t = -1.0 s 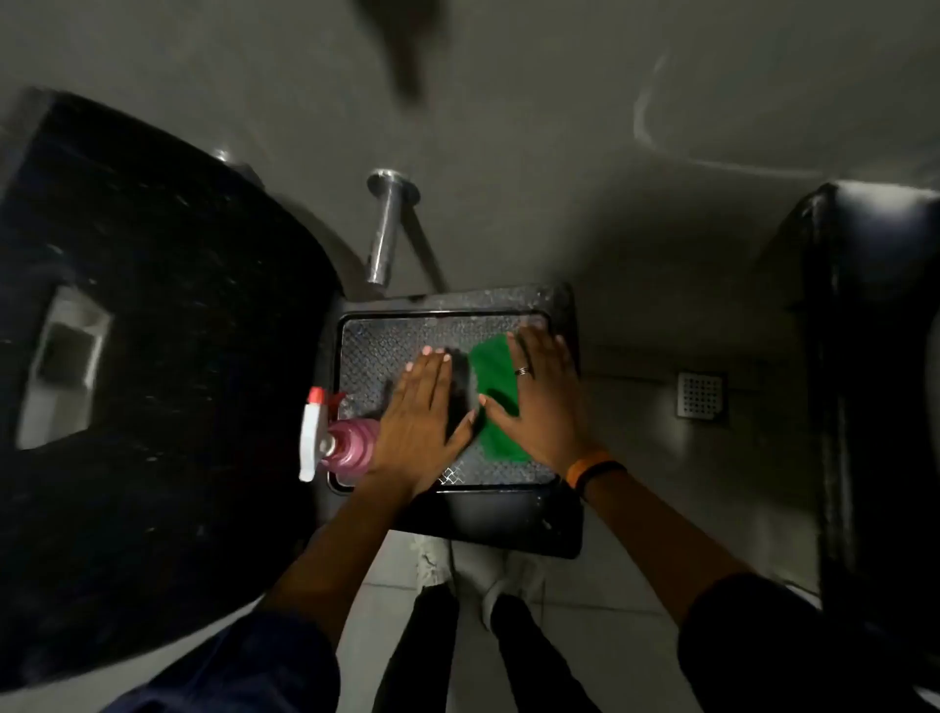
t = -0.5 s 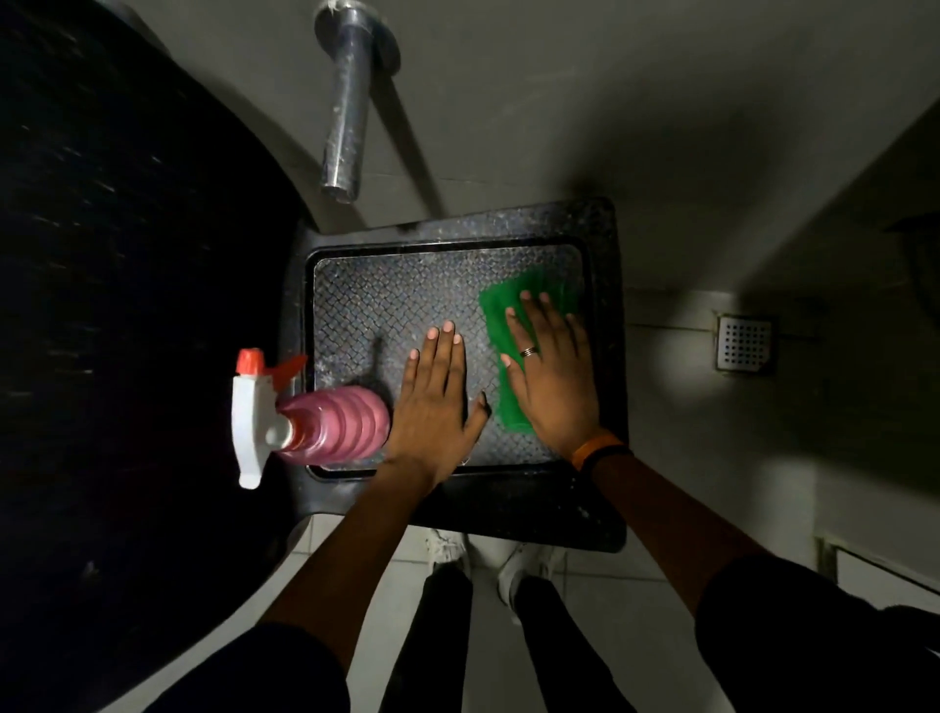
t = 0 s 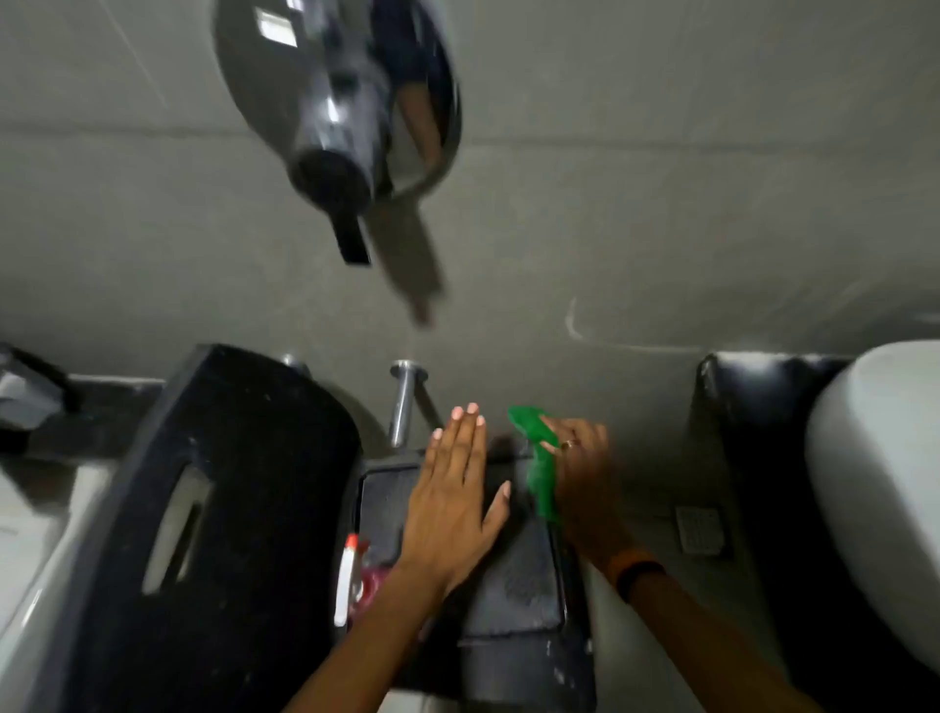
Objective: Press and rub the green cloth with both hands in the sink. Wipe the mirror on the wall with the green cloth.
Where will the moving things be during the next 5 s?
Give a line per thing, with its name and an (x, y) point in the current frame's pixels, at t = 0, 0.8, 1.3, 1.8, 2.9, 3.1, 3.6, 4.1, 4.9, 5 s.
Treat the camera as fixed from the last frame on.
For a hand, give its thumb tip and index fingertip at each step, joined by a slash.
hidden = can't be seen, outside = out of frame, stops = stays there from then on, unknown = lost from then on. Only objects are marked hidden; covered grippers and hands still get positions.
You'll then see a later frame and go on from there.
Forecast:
green cloth: (539, 460) hidden hidden hidden hidden hidden hidden outside outside outside

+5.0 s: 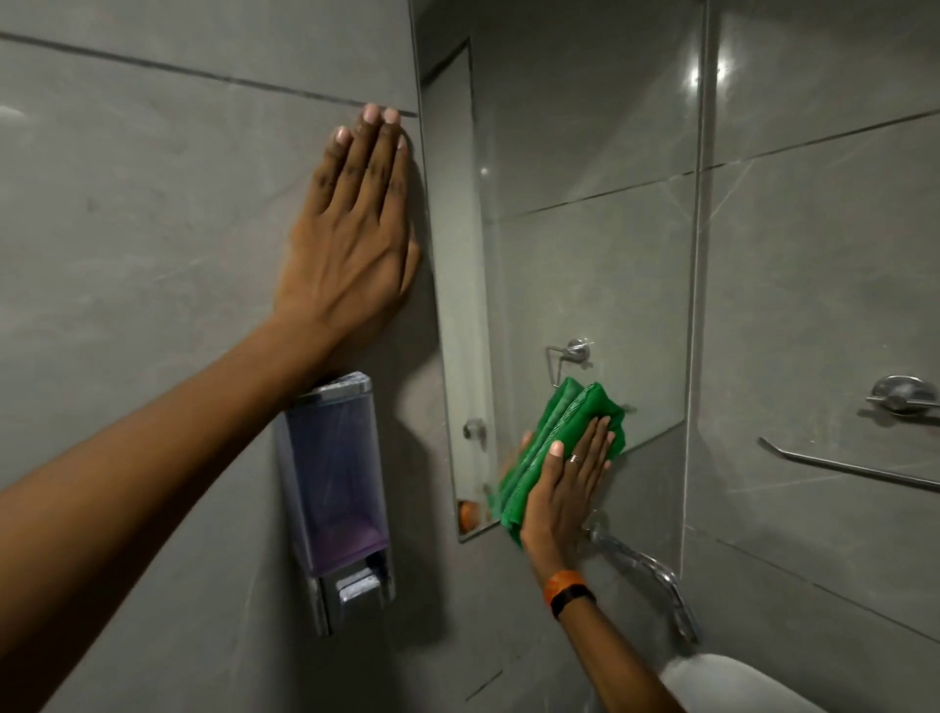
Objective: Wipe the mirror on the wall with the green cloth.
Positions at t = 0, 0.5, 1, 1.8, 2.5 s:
green cloth: (560, 448) (509, 434) (487, 153) outside outside
left hand: (415, 219)/(394, 118) (413, 220)/(393, 121) (370, 137)/(341, 19) outside outside
right hand: (562, 445)/(601, 425) (503, 410)/(549, 392) (464, 100)/(524, 77) outside outside

